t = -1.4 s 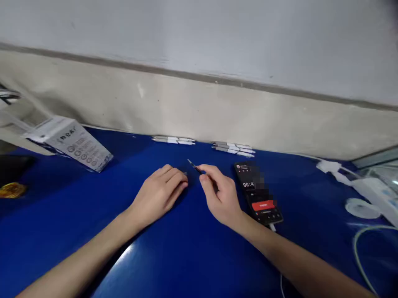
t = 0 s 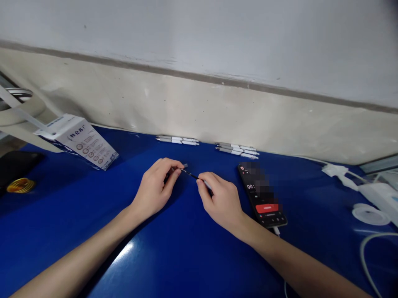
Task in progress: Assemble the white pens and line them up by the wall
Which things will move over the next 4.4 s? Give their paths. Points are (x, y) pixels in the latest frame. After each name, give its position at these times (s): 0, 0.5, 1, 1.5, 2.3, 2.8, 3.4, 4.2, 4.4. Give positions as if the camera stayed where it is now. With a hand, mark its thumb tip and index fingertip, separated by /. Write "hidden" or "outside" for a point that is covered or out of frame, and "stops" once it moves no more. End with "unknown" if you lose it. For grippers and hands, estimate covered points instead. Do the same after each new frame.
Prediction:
left hand: (179, 170)/(183, 168) (184, 176)/(188, 175) (178, 173)/(178, 164) (168, 163)/(174, 159) (168, 163)/(176, 159) (173, 167)/(180, 163) (181, 174)/(186, 171) (185, 177)/(188, 178) (186, 179)/(191, 177)

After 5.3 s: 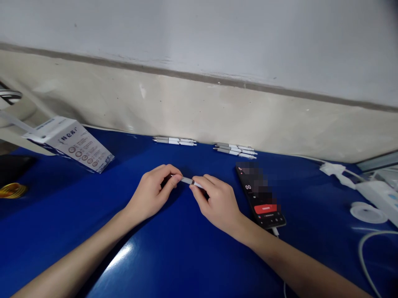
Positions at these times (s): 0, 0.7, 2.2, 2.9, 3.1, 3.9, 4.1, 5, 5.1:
white pen with grey grip: (192, 182) (193, 181) (192, 182) (202, 174) (198, 180) (193, 181) (192, 182) (206, 172) (221, 158)
left hand: (180, 176)/(181, 178) (180, 178)/(183, 175) (182, 179)/(184, 177) (187, 185)/(184, 169) (184, 183)/(180, 184) (179, 174)/(179, 179) (180, 174)/(174, 186) (182, 177)/(182, 174) (183, 177)/(182, 174)
right hand: (195, 185)/(191, 184) (196, 185)/(191, 183) (195, 186)/(190, 184) (201, 178)/(198, 182) (197, 183)/(193, 182) (195, 185)/(191, 183) (195, 185)/(191, 185) (211, 173)/(206, 178) (226, 160)/(220, 158)

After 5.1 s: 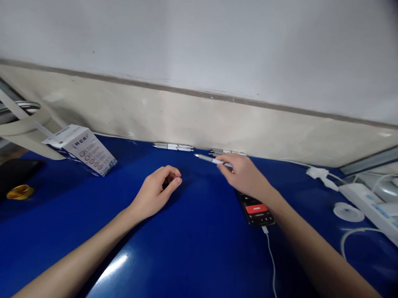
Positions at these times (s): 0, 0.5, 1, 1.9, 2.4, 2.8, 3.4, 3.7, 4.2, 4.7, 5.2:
white pen with grey grip: (215, 161) (231, 157) (226, 158) stops
white pen with grey grip: (173, 148) (173, 148) (172, 148) (181, 179) (184, 185) (187, 185) stops
left hand: (181, 179)/(180, 177) (181, 179)/(182, 181) (182, 179)/(182, 184) (171, 170)/(175, 167) (179, 177)/(178, 186) (180, 180)/(182, 179) (182, 183)/(182, 187) (183, 186)/(185, 180) (182, 185)/(182, 176) (181, 178)/(175, 187) (178, 174)/(173, 185)
right hand: (219, 164)/(214, 162) (238, 156)/(233, 155) (186, 159)/(180, 154) (187, 180)/(184, 187) (187, 187)/(187, 196) (189, 189)/(191, 194) (193, 188)/(188, 185) stops

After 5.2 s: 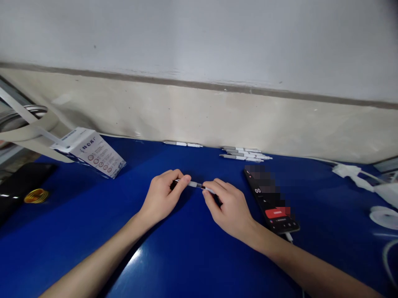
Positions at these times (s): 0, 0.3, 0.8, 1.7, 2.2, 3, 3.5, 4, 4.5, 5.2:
left hand: (190, 176)/(184, 187) (192, 182)/(193, 180) (168, 166)/(173, 165) (193, 186)/(196, 184) (194, 188)/(197, 188) (186, 177)/(188, 177) (190, 181)/(192, 179) (186, 177)/(190, 175) (189, 181)/(194, 179) (186, 180)/(185, 171)
right hand: (207, 191)/(201, 189) (207, 191)/(206, 196) (210, 188)/(205, 192) (209, 190)/(203, 191) (205, 192)/(200, 190) (211, 188)/(207, 191) (211, 187)/(208, 191) (210, 188)/(206, 192) stops

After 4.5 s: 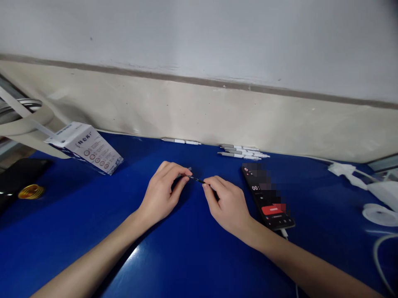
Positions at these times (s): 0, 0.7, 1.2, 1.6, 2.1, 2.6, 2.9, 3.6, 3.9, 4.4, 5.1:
left hand: (187, 178)/(191, 176) (184, 177)/(183, 168) (176, 168)/(182, 165) (175, 167)/(183, 167) (179, 170)/(186, 168) (183, 175)/(191, 172) (188, 179)/(193, 175) (192, 182)/(192, 185) (193, 184)/(195, 185) (189, 179)/(192, 179) (189, 177)/(190, 172)

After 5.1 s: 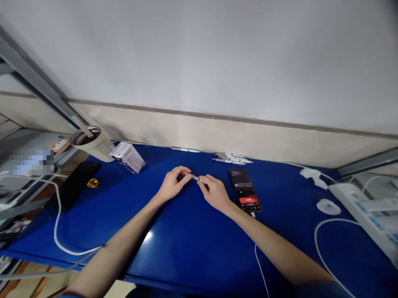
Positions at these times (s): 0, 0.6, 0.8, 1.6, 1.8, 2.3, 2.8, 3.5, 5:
white pen with grey grip: (198, 179) (198, 180) (197, 178) (196, 178) (196, 179) (211, 179) (211, 180) (199, 180) (231, 162)
left hand: (191, 176)/(191, 172) (190, 175)/(191, 177) (192, 176)/(193, 174) (192, 176)/(190, 180) (192, 177)/(191, 180) (196, 185)/(193, 177) (195, 182)/(194, 179) (188, 173)/(187, 180) (185, 155)/(185, 153)
right hand: (200, 181)/(197, 181) (199, 182)/(197, 182) (199, 181)/(197, 181) (198, 181)/(196, 183) (198, 181)/(197, 185) (201, 177)/(212, 190) (200, 178)/(212, 191) (194, 182)/(202, 188) (236, 164)/(239, 166)

